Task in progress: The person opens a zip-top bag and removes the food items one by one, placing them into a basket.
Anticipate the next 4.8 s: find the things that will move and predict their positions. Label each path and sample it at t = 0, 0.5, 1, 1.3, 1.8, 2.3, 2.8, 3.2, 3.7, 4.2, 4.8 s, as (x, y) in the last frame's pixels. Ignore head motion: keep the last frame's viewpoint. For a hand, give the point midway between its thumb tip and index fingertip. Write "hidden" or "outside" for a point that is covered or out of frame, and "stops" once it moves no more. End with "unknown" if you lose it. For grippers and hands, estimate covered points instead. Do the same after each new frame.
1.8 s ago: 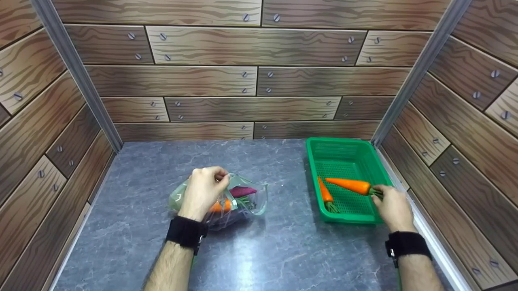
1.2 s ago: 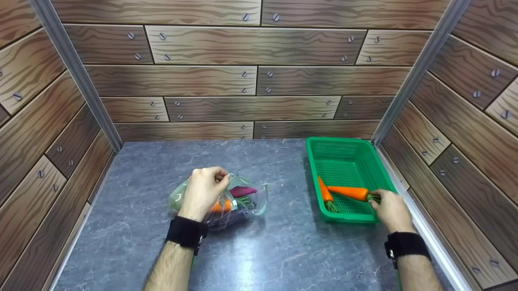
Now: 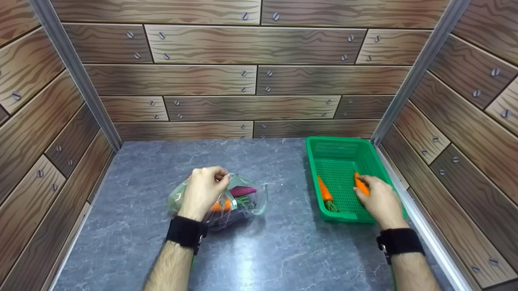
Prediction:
left hand: (238, 180) (238, 180) (238, 180) (238, 180) (238, 180) (237, 182) (234, 186) (232, 191) (234, 196) stops
right hand: (360, 186) (336, 180) (309, 185) (294, 192) (274, 199) (262, 204) (254, 206) (254, 211) (255, 218) (259, 225) (260, 220)

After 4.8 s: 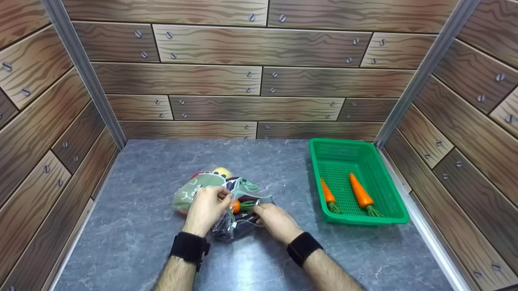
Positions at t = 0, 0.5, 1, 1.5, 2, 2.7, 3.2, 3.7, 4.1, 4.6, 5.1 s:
dark purple eggplant: (240, 226) (246, 220) (257, 213) (267, 205) (280, 193) (306, 174) (328, 173) (340, 172) (341, 179) (340, 186) (338, 190)
right hand: (262, 220) (265, 215) (278, 209) (292, 202) (308, 191) (334, 177) (351, 174) (362, 175) (361, 182) (359, 188) (355, 203)

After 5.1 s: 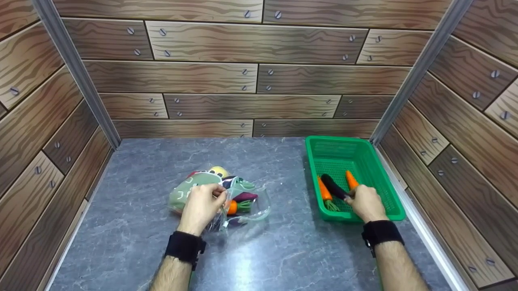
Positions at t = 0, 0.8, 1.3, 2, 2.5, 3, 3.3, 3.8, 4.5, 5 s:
right hand: (352, 201) (345, 200) (333, 186) (304, 188) (284, 198) (271, 205) (264, 206) (257, 209) (252, 211) (253, 217)

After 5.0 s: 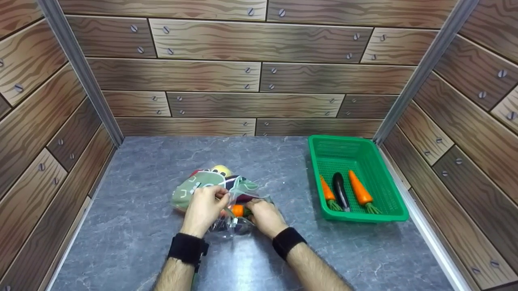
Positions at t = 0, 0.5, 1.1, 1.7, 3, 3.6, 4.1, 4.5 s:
large orange carrot: (233, 211) (234, 211) (239, 207) (251, 200) (285, 187) (300, 180) (316, 168) (330, 164)
right hand: (255, 215) (257, 213) (265, 207) (279, 199) (313, 186) (329, 181) (344, 174) (357, 174)

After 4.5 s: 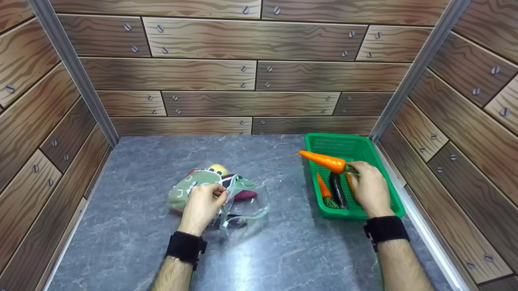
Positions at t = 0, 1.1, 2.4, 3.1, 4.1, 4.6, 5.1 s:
large orange carrot: (326, 162) (349, 168) (344, 187) stops
right hand: (353, 172) (368, 183) (358, 190) (335, 175) (297, 185) (278, 197) (263, 206)

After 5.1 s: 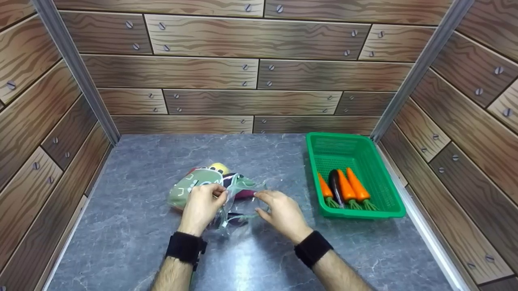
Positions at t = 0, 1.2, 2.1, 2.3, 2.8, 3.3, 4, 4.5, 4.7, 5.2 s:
dark purple eggplant: (229, 219) (230, 217) (232, 215) (235, 214) (241, 211) (248, 206) (262, 200) (273, 193) (279, 188) (296, 175)
right hand: (264, 205) (249, 217) (250, 215) (252, 213) (259, 208) (272, 203) (288, 197) (302, 191) (308, 188) (324, 178)

